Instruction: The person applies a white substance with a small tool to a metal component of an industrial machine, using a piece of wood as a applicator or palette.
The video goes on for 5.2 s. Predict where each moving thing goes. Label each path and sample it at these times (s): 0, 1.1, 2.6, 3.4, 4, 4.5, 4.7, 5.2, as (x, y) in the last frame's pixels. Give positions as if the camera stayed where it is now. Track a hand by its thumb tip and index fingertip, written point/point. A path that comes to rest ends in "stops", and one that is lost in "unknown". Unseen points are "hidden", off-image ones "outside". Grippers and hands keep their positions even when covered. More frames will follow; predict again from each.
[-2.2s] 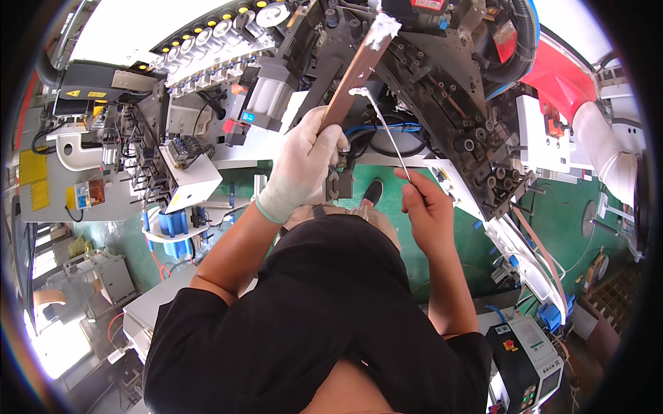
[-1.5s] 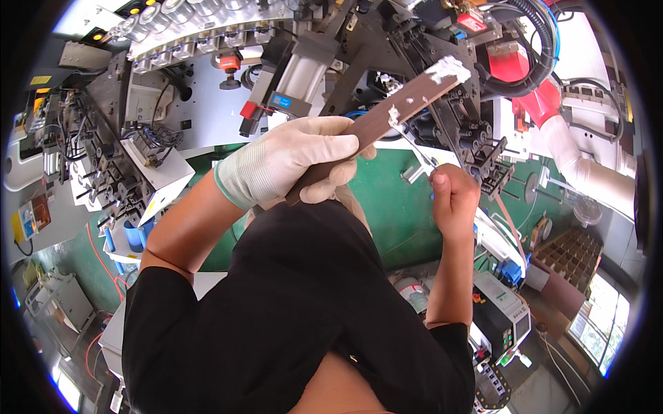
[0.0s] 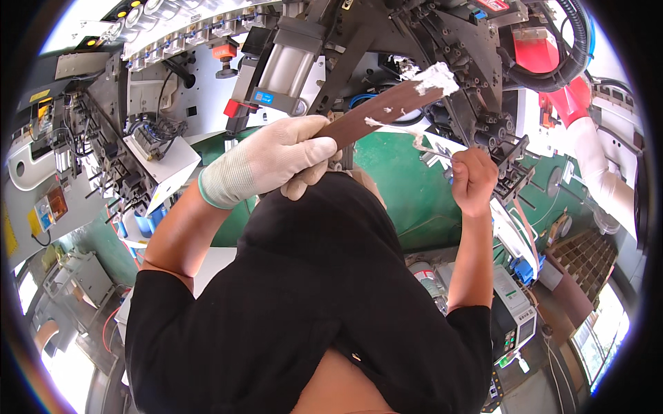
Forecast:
brown wooden strip with white paste: (369, 116) (375, 133) (365, 57) (390, 68) (360, 36) (278, 27) (251, 26) (197, 59)
screwdriver with black and teal handle: (448, 156) (439, 155) (404, 116) (441, 103) (429, 128) (482, 117) (530, 52) outside
left hand: (342, 138)/(333, 159) (347, 153)/(339, 172) (337, 102)/(343, 103) (353, 96)/(359, 120) (329, 79)/(340, 109) (276, 58)/(289, 58) (258, 55)/(272, 49) (224, 63)/(245, 52)
right hand: (448, 156)/(453, 161) (440, 157)/(450, 162) (406, 126)/(380, 144) (439, 110)/(433, 114) (431, 132)/(434, 137) (499, 177)/(466, 135) (529, 135)/(524, 77) unknown

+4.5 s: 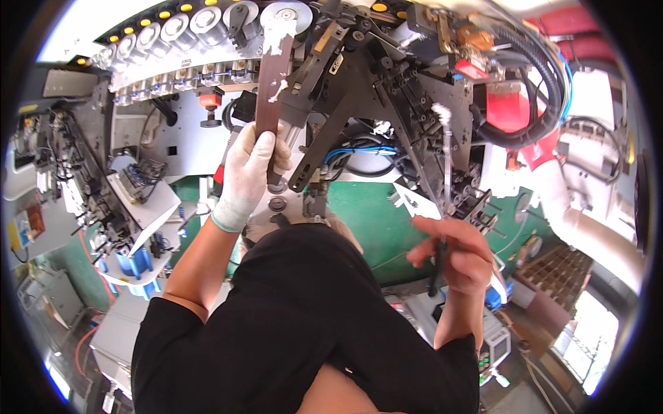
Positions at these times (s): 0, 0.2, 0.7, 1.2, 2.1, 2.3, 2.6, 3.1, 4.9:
brown wooden strip with white paste: (270, 98) (244, 92) (187, 117) (183, 115) (182, 124) stops
screwdriver with black and teal handle: (448, 207) (500, 165) (452, 26) outside outside outside outside outside outside
left hand: (267, 133)/(278, 131) (250, 128)/(263, 119) (217, 132)/(236, 119) (208, 125)/(231, 117) (202, 117)/(225, 117) (203, 117)/(224, 118) (201, 114)/(224, 118) (205, 118)/(227, 120) (208, 122)/(231, 115)
right hand: (456, 257)/(432, 222) (482, 238)/(489, 190) (460, 1)/(465, 12) (459, 4)/outside outside outside outside outside outside

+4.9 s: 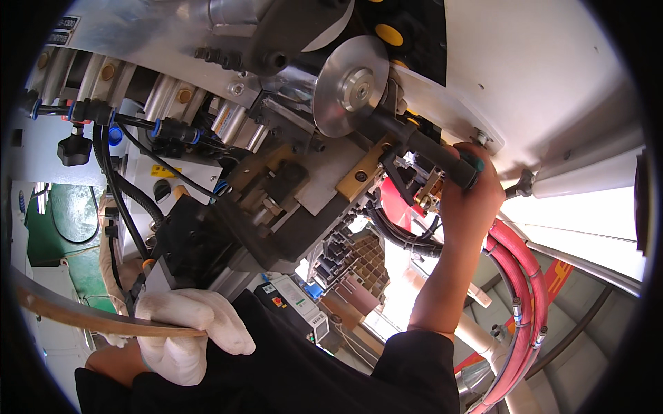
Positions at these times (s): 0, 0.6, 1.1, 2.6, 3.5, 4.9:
brown wooden strip with white paste: (88, 320) (92, 303) (102, 312) (321, 241) (357, 313) (353, 324)
screwdriver with black and teal handle: (461, 155) (455, 163) (469, 169) (325, 250) (323, 254) (313, 310)
left hand: (176, 344)/(206, 313) (175, 343)/(191, 303) (177, 339)/(194, 303) (314, 276)/(299, 254) (340, 344)/(328, 338) (324, 349)/(325, 334)
right hand: (447, 151)/(458, 151) (443, 152)/(452, 154) (470, 164)/(478, 168) (321, 276)/(313, 261) (316, 266)/(315, 262) (309, 315)/(316, 312)

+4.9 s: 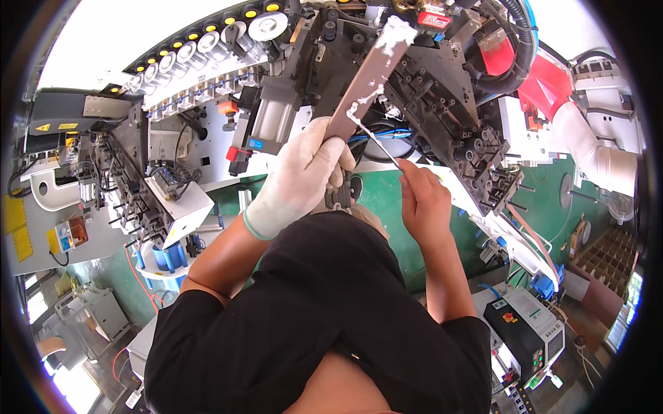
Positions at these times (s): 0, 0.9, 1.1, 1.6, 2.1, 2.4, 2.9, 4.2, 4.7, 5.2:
brown wooden strip with white paste: (356, 101) (358, 136) (350, 135) (335, 116) (339, 146) (341, 145) (334, 126) (291, 109) (264, 76) (308, 120)
screwdriver with black and teal handle: (396, 164) (399, 158) (389, 151) (374, 157) (398, 153) (396, 164) (412, 143) (346, 133) (310, 145) (324, 174)
left hand: (333, 142)/(349, 138) (343, 147)/(341, 177) (334, 146)/(333, 178) (335, 142)/(342, 160) (332, 157)/(328, 178) (332, 153)/(330, 176) (320, 136)/(317, 149) (307, 123)/(315, 123) (292, 111)/(305, 110) (326, 166)/(327, 177)
right hand: (402, 179)/(398, 163) (395, 159)/(404, 161) (385, 151)/(394, 153) (369, 163)/(376, 170) (401, 152)/(409, 149) (394, 168)/(413, 170) (411, 150)/(433, 153) (351, 155)/(342, 153) (310, 176)/(302, 173) (371, 148)/(366, 127)

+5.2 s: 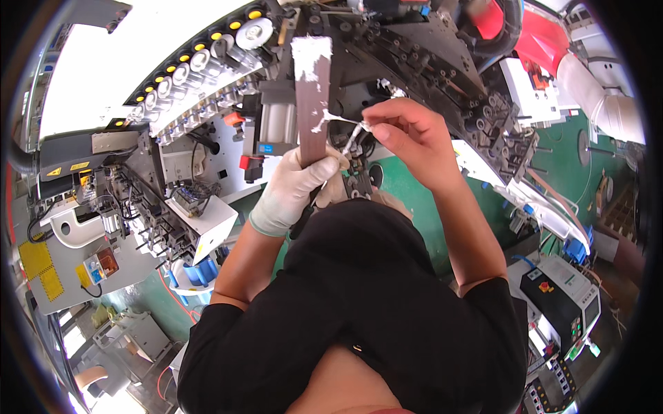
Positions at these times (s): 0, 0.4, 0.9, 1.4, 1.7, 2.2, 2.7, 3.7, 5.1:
brown wooden strip with white paste: (313, 116) (328, 139) (325, 140) (323, 152) (242, 143) (312, 144) (325, 134) (257, 96) (203, 154)
screwdriver with black and teal handle: (338, 166) (349, 179) (354, 182) (356, 191) (282, 172) (337, 170) (330, 152) (391, 53) outside
left hand: (338, 157)/(342, 169) (349, 180)/(349, 187) (350, 183)/(354, 190) (352, 189)/(354, 196) (292, 161)/(300, 166) (333, 174)/(336, 174) (318, 162)/(321, 157) (253, 87)/(283, 81) (198, 155)/(231, 145)
right hand: (380, 133)/(371, 113) (379, 163)/(375, 146) (386, 158)/(392, 154) (390, 166)/(392, 175) (437, 155)/(435, 165) (372, 141)/(357, 142) (367, 136)/(359, 136) (442, 107)/(425, 70) outside

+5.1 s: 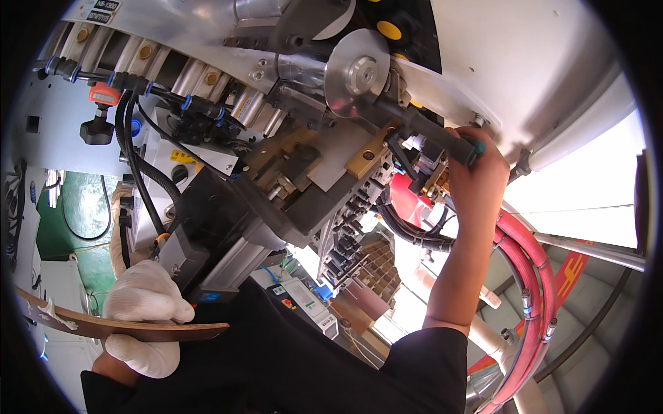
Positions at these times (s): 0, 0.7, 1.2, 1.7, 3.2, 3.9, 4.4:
brown wooden strip with white paste: (104, 328) (113, 329) (110, 325) (119, 326) (116, 322) (246, 248) hidden
screwdriver with black and teal handle: (461, 140) (467, 155) (461, 142) (446, 129) (465, 244) (267, 204) (257, 157)
left hand: (111, 351)/(172, 313) (124, 343)/(165, 308) (121, 347)/(167, 303) (115, 343)/(157, 297) (120, 349)/(150, 273) (249, 258)/(239, 249) (224, 163)/(220, 152)
right hand: (452, 137)/(458, 133) (457, 155)/(461, 142) (447, 135)/(456, 141) (431, 121)/(441, 129) (471, 278)/(476, 257) (267, 218)/(268, 204) (250, 182)/(250, 170)

